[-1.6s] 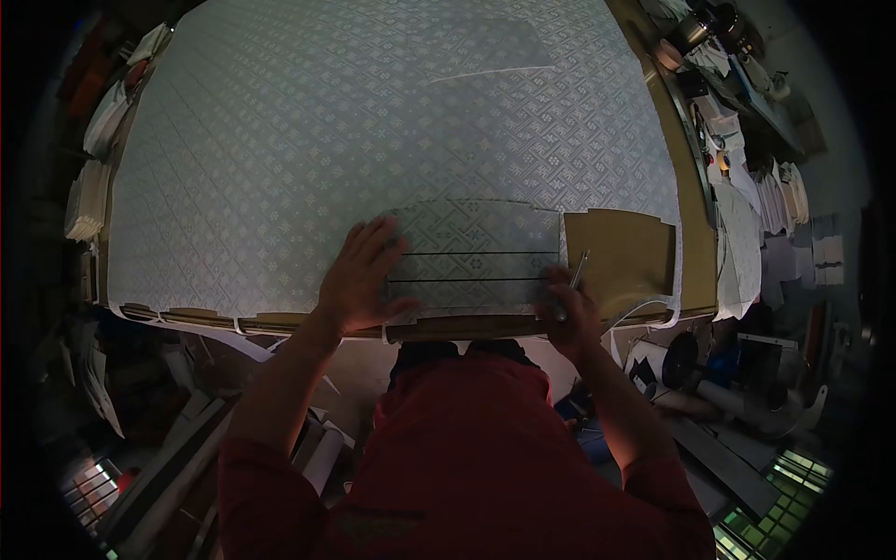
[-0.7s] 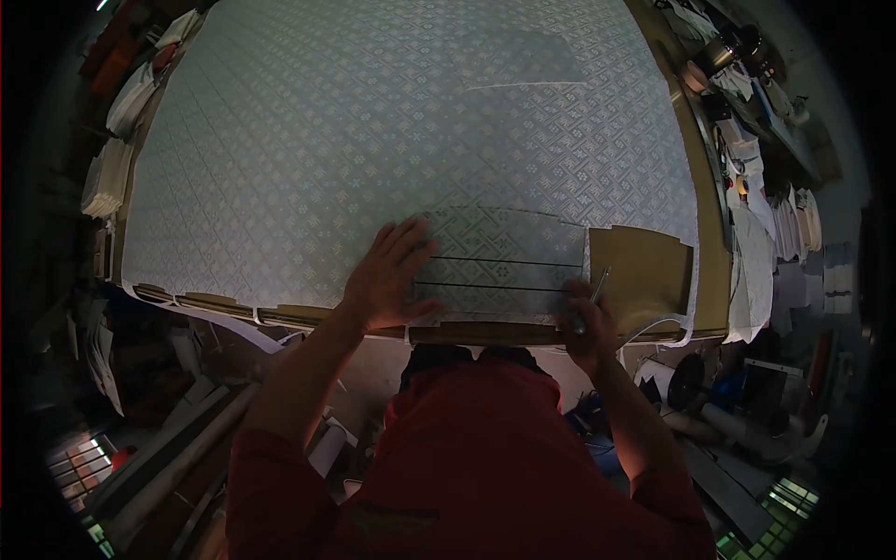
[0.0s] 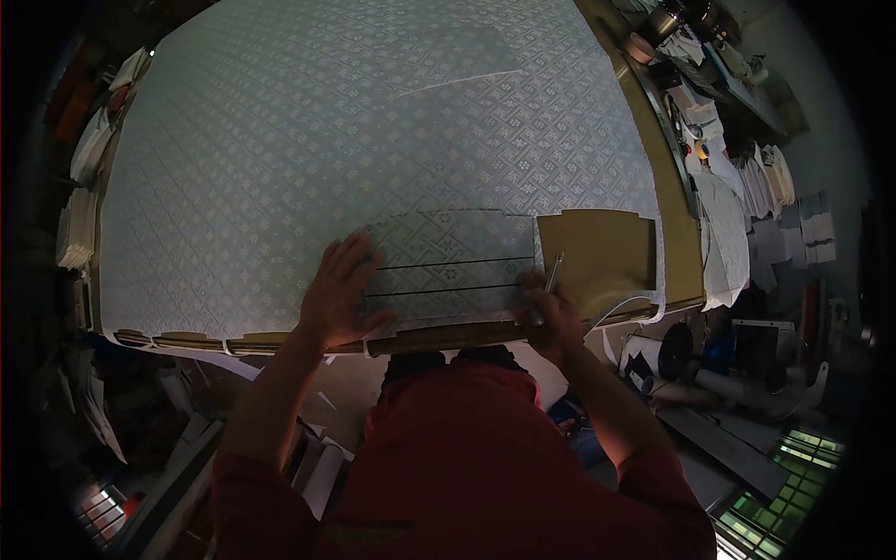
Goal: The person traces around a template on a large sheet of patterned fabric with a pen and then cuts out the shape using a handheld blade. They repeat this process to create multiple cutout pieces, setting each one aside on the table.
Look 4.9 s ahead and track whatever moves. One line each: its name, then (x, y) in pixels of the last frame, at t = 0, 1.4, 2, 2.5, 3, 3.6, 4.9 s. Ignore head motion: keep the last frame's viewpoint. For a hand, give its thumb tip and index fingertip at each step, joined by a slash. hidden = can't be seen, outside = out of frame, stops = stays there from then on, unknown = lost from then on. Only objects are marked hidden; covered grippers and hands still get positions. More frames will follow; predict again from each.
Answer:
metal handheld blade: (552, 277) (554, 276) (549, 278) (550, 279) (579, 308) (569, 308) (422, 325)
left hand: (389, 316)/(380, 256) (389, 312)/(376, 257) (419, 288)/(466, 269) (469, 291)/(505, 282) (471, 286)/(510, 293) (446, 281)/(512, 291) (463, 287)/(506, 291)
right hand: (514, 314)/(528, 296) (518, 313)/(528, 295) (516, 313)/(527, 294) (520, 319)/(522, 297) (565, 334)/(569, 317) (564, 315)/(564, 309) (419, 334)/(415, 328)

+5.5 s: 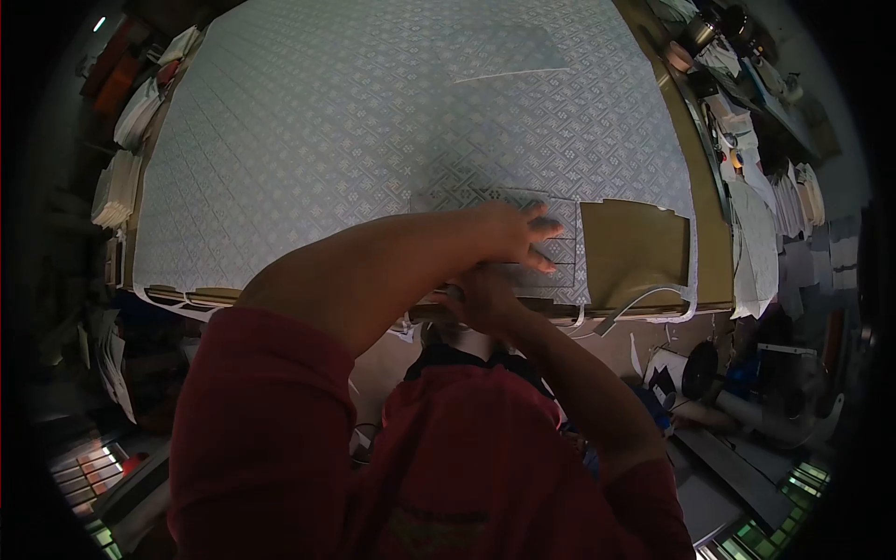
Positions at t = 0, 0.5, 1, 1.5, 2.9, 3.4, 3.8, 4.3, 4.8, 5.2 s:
metal handheld blade: (536, 309) (590, 322) (597, 304) (595, 301) (600, 189) (591, 195) (578, 212) (566, 213) (579, 191) (574, 182)
left hand: (508, 253)/(545, 272) (497, 260)/(547, 273) (460, 258)/(549, 271) (465, 257)/(550, 268) (520, 261)/(552, 265) (516, 260)/(552, 267) (532, 274)/(555, 249) (539, 278)/(551, 239) (525, 275)/(552, 262) (537, 282)/(554, 245)
right hand: (433, 298)/(431, 283) (580, 324)/(587, 317) (594, 303)/(599, 302) (589, 298)/(598, 299) (592, 198)/(595, 193) (583, 203)/(584, 195) (571, 210)/(578, 205) (560, 211)/(569, 208) (578, 193)/(578, 186) (568, 190)/(567, 182)

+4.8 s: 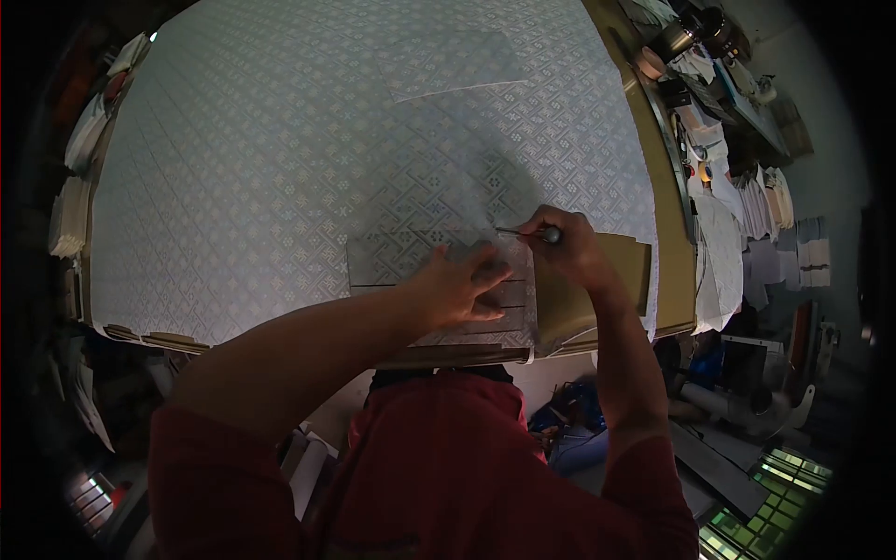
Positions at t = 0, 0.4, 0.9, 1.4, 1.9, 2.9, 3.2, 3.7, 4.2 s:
metal handheld blade: (531, 234) (525, 224) (479, 219) (407, 218) (382, 199) (389, 226) (369, 229) (362, 222) (330, 239)
left hand: (471, 321)/(501, 305) (484, 329)/(502, 286) (487, 326)/(504, 281) (495, 326)/(505, 274) (489, 320)/(513, 286) unknown
right hand: (529, 236)/(529, 227) (519, 232)/(517, 223) (472, 227)/(472, 218) (403, 230)/(402, 220) (386, 211)/(380, 202) (385, 235)/(386, 225) (362, 238)/(366, 227) (357, 233)/(357, 222) (347, 248)/(337, 245)

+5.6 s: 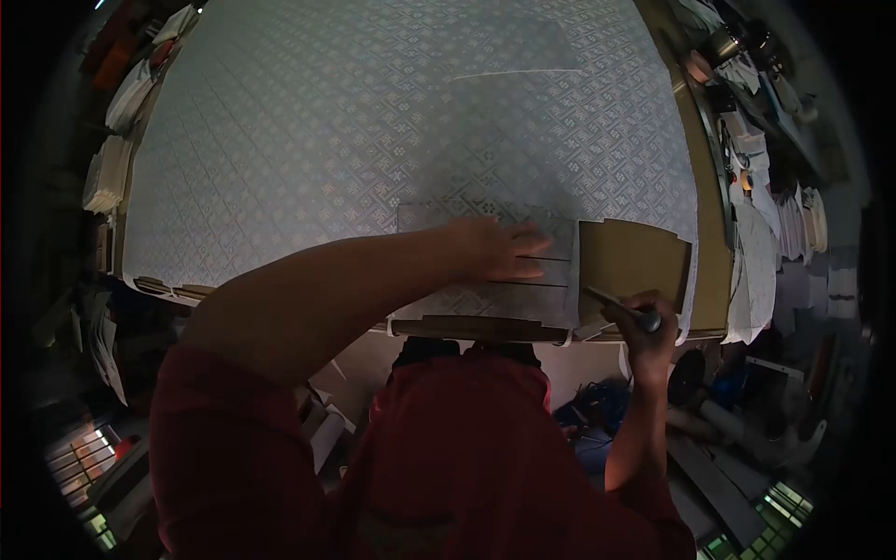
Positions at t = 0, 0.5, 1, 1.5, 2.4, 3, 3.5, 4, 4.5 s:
clear template with two black lines: (483, 263) (481, 259) (481, 262) (484, 259) (351, 233) (306, 234) (306, 236) (309, 231) (308, 229)
metal handheld blade: (624, 308) (498, 320) (432, 308) (430, 329) (546, 299) (490, 272) (515, 234) (528, 95) (487, 149)
patterned fabric cutout: hidden hidden hidden hidden (481, 263) (467, 260) (430, 254) (506, 63) (508, 62)
left hand: (487, 271)/(536, 272) (526, 273)/(533, 247) (460, 261)/(528, 273) (465, 267)/(525, 271) (361, 245)/(365, 219) (324, 244)/(318, 223) (326, 248)/(317, 223) (323, 244)/(308, 221) (328, 245)/(315, 220)
right hand: (612, 312)/(622, 306) (492, 325)/(488, 314) (424, 318)/(422, 308) (440, 348)/(436, 335) (526, 327)/(527, 310) (485, 311)/(476, 291) (501, 287)/(482, 257) (515, 127)/(509, 105) (509, 147)/(507, 126)

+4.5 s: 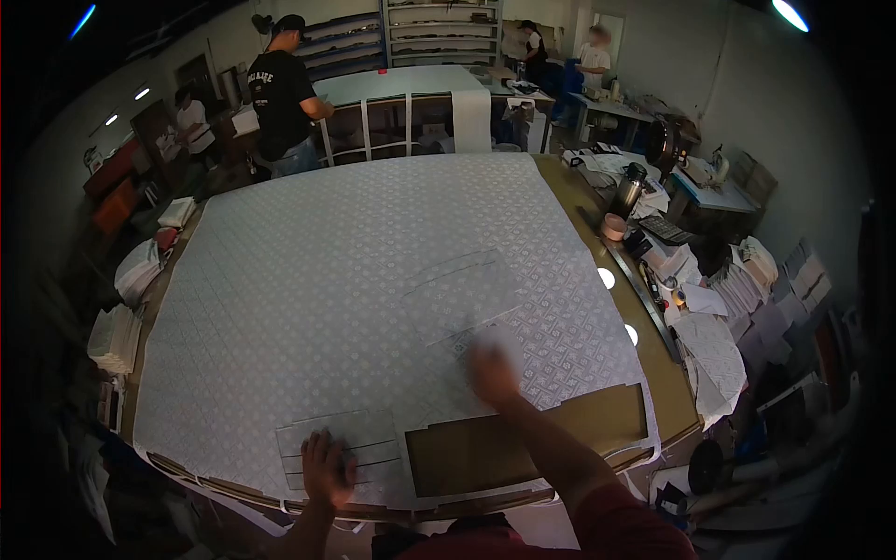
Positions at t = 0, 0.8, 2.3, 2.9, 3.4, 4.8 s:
metal handheld blade: (462, 381) (420, 467) (414, 468) (412, 472) stops
left hand: (355, 461)/(342, 443) (311, 457)/(301, 432) (297, 468)/(283, 435) (300, 475)/(287, 439) stops
right hand: (477, 372)/(474, 357) (394, 486)/(400, 465) (386, 498)/(393, 482) stops

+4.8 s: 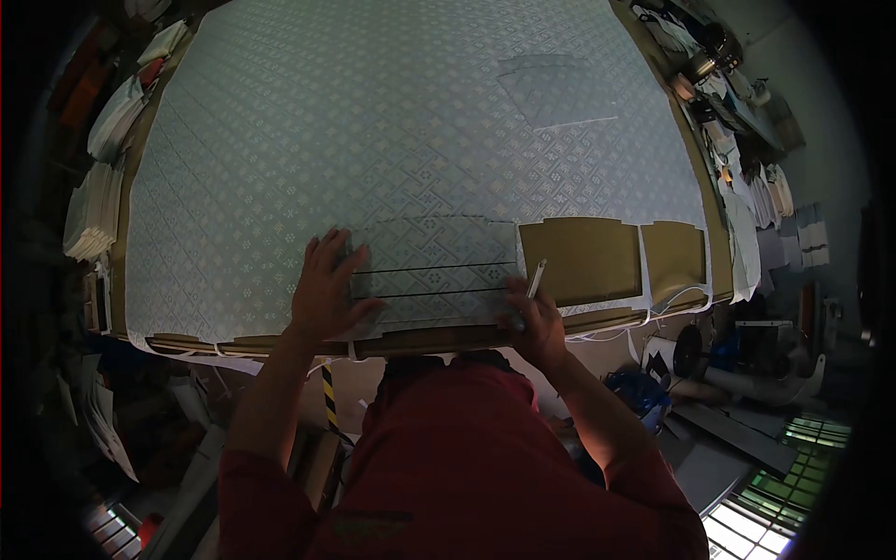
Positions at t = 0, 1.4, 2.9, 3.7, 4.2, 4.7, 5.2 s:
left hand: (379, 303)/(363, 250) (378, 303)/(363, 249) (379, 302)/(361, 247) (378, 303)/(362, 249) (411, 289)/(454, 270) (444, 292)/(480, 296) (385, 305)/(451, 239)

